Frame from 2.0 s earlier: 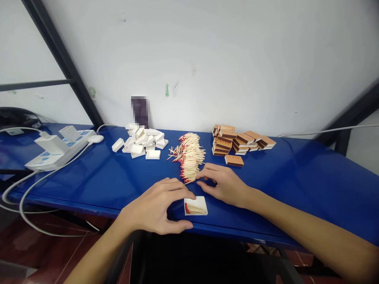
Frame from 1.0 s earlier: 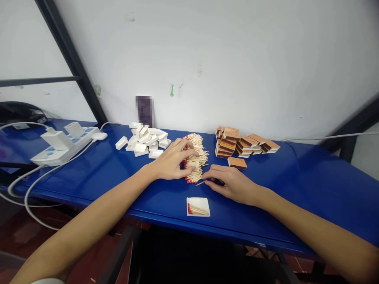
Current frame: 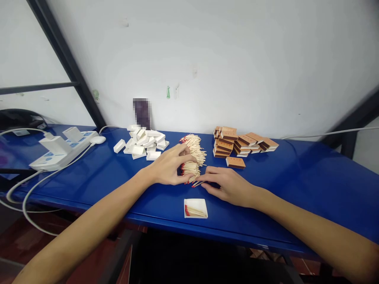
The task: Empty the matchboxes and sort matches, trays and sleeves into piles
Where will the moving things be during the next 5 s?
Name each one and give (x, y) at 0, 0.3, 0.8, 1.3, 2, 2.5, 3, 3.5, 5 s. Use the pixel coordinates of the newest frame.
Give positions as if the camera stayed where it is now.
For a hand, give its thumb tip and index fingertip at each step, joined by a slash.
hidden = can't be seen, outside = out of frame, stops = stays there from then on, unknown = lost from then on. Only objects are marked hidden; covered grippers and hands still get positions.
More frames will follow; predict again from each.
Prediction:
small bunch of red-tipped matches: (197, 184) (196, 184) (197, 184) (198, 184) (198, 186) (198, 187) (198, 187) (197, 187) (207, 192)
right hand: (203, 184)/(194, 182) (203, 184)/(195, 183) (204, 183)/(197, 184) (204, 184)/(196, 183) (203, 187)/(196, 187) (204, 185)/(198, 186) (204, 184)/(199, 185) (204, 186)/(196, 187) (210, 193)/(215, 196)

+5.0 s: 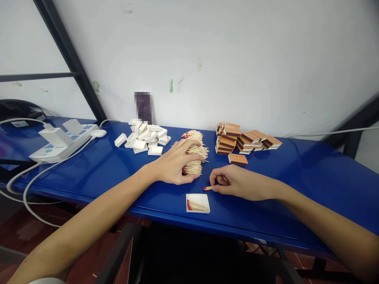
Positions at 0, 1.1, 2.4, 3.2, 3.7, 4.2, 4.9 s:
small bunch of red-tipped matches: (209, 188) (198, 204) hidden hidden hidden hidden hidden
a few red-tipped matches: hidden hidden (202, 192) (208, 186) (209, 189) (210, 188) (206, 187)
right hand: (212, 189)/(216, 191) (207, 207)/(207, 209) (208, 190)/(208, 194) (212, 185)/(204, 185) (213, 189)/(215, 192) (215, 189)/(215, 191) (209, 185)/(208, 188)

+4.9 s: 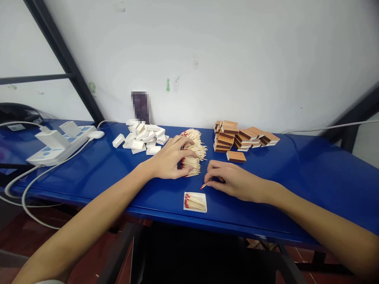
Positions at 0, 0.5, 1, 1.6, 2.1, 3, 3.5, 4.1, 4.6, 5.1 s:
a few red-tipped matches: (205, 185) (204, 186) (203, 188) (204, 183) (193, 204) hidden hidden hidden hidden hidden
left hand: (192, 168)/(196, 159) (192, 167)/(196, 159) (191, 167)/(196, 158) (191, 167)/(196, 158) (191, 167)/(196, 158) (188, 169)/(197, 155) (186, 170)/(193, 154) (190, 176)/(196, 155) (189, 174)/(196, 156) (189, 172)/(195, 156)
right hand: (207, 183)/(206, 186) (208, 187)/(205, 189) (207, 188)/(203, 192) (211, 185)/(212, 185) (201, 206)/(199, 208) (202, 179)/(194, 178) stops

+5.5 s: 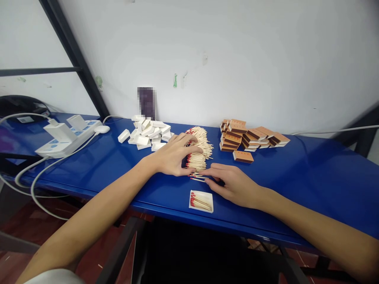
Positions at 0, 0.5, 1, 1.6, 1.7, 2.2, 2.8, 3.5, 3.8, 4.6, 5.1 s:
right hand: (207, 180)/(198, 176) (209, 180)/(200, 177) (207, 181)/(202, 181) (206, 181)/(195, 178) (206, 182)/(195, 178) (204, 181)/(196, 179) (206, 180)/(196, 176) (205, 181)/(195, 174) (204, 180)/(196, 176) (206, 180)/(203, 179) (207, 182)/(207, 185)

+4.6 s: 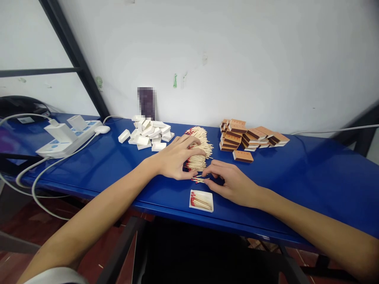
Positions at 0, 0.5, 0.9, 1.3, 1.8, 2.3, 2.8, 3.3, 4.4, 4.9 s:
white matchbox tray with matches: (201, 201) (201, 201) (201, 201) (201, 201) (201, 201) (201, 201) (201, 200) (203, 194) stops
small bunch of red-tipped matches: (198, 180) (199, 180) (200, 181) (201, 180) (202, 180) (202, 182) (213, 185) (213, 181) (211, 181) (212, 184)
left hand: (196, 173)/(206, 156) (193, 172)/(203, 155) (193, 174)/(202, 154) (197, 180)/(203, 154) (193, 184)/(202, 152) (203, 174)/(205, 154) (197, 213)/(197, 193) (201, 204)/(196, 190) stops
right hand: (206, 180)/(203, 179) (207, 182)/(207, 185) (207, 183)/(202, 178) (206, 182)/(203, 177) (205, 181)/(204, 180) (205, 182)/(203, 183) (219, 189)/(218, 187) (220, 184)/(222, 186) (215, 182)/(213, 183) (222, 186)/(222, 187)

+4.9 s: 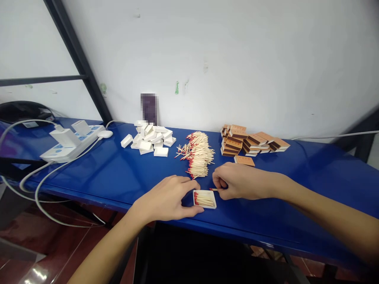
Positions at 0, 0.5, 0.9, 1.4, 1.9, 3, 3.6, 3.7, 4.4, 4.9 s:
small bunch of red-tipped matches: (215, 189) (203, 198) hidden hidden hidden hidden hidden hidden hidden hidden
left hand: (203, 210)/(199, 196) (202, 210)/(199, 196) (198, 219)/(193, 198) (180, 180)/(179, 177) (183, 186)/(190, 178) (181, 186)/(194, 179) (181, 186)/(193, 179) (182, 186)/(192, 180) (181, 186)/(194, 181) (182, 186)/(195, 182)
right hand: (225, 191)/(225, 192) (208, 201)/(211, 201) (198, 174)/(199, 174) (202, 177)/(203, 181) (206, 184)/(207, 185) (209, 186)/(208, 188) (206, 185)/(198, 177) (206, 185)/(199, 179) (205, 185)/(199, 178) (204, 185)/(201, 182)

